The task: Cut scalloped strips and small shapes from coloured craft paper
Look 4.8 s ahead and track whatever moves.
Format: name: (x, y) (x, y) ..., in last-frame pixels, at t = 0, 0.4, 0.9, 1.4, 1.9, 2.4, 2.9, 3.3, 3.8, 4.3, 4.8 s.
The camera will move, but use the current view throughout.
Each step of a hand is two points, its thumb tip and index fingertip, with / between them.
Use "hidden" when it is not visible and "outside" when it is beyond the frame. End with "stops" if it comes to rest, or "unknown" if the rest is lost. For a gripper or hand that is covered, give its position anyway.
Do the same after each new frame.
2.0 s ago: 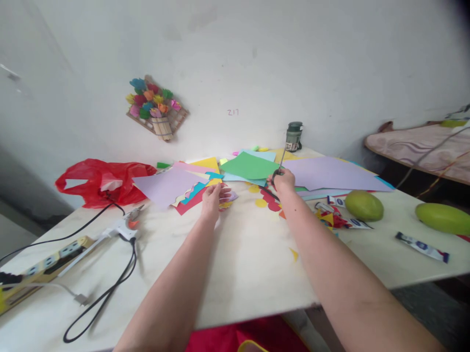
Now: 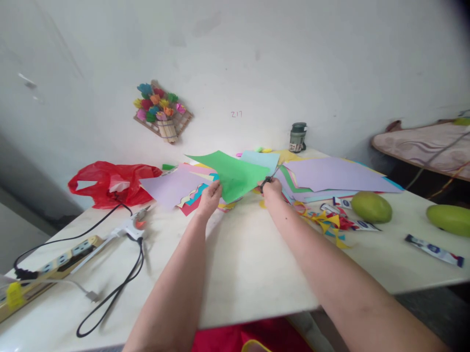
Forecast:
black-handled scissors: (269, 179) (263, 185) (264, 184) (259, 181) (252, 183) (258, 182) (262, 182) (254, 185) (243, 194) stops
green craft paper sheet: (234, 174) (227, 170) (233, 178) (226, 180) (226, 182) (232, 187) (238, 183) (235, 179) stops
left hand: (223, 184)/(224, 181) (201, 179)/(214, 179) (224, 185)/(222, 181) (204, 181)/(207, 181) (227, 188)/(221, 181) (226, 192)/(222, 189) (233, 192)/(230, 193) (218, 187)/(215, 191) (220, 193)/(216, 192) stops
right hand: (257, 182)/(261, 178) (250, 184)/(256, 182) (253, 182)/(258, 180) (246, 185)/(251, 181) (239, 187)/(245, 184) (245, 185)/(251, 181) (250, 183)/(257, 181) (240, 185)/(247, 186) (234, 192)/(240, 192) (233, 194)/(239, 200) (238, 196)/(242, 202)

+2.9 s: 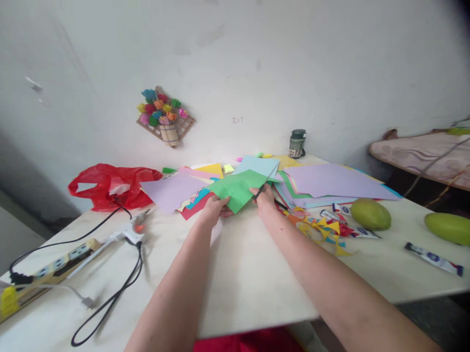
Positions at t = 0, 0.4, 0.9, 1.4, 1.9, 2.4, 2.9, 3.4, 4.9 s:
black-handled scissors: (262, 187) (255, 190) (244, 199) (243, 200) (245, 201) (253, 205) (242, 206) stops
green craft paper sheet: (239, 188) (236, 184) (236, 183) (235, 184) (236, 182) (231, 182) (231, 182) (232, 182) (236, 183)
left hand: (234, 197)/(231, 197) (219, 191)/(216, 195) (221, 197)/(217, 196) (220, 196)/(217, 195) (222, 196)/(218, 195) (218, 192)/(213, 197) (219, 192)/(215, 197) (222, 193)/(218, 196) (218, 193)/(217, 194)
right hand: (251, 188)/(258, 186) (241, 189)/(248, 191) (234, 196)/(240, 196) (233, 199)/(240, 205) (239, 201)/(243, 207) (249, 205)/(251, 212) (234, 202)/(239, 211) (232, 200)/(238, 210) (235, 208)/(243, 211)

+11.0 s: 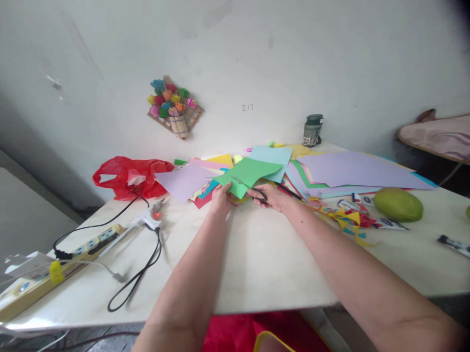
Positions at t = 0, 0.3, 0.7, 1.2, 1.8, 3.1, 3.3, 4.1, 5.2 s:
right hand: (244, 193)/(250, 198) (245, 195)/(253, 198) (246, 198)/(254, 200) (245, 194)/(253, 194) (244, 198)/(247, 193) (255, 197)/(263, 198) (256, 196)/(265, 198) (255, 195)/(264, 200) (251, 197)/(260, 200)

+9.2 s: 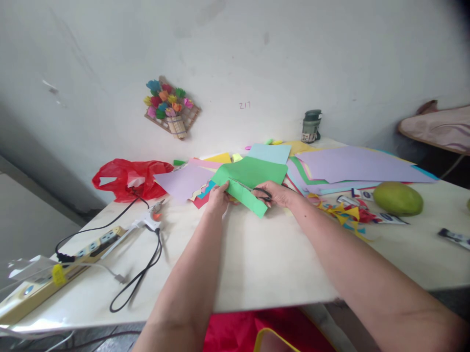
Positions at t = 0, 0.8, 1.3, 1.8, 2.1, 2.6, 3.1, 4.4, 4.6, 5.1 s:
left hand: (233, 180)/(229, 181) (235, 182)/(233, 180) (233, 180)/(231, 182) (236, 180)/(234, 181) (237, 180)/(235, 182) (236, 180)/(234, 183) (236, 181)/(234, 186) stops

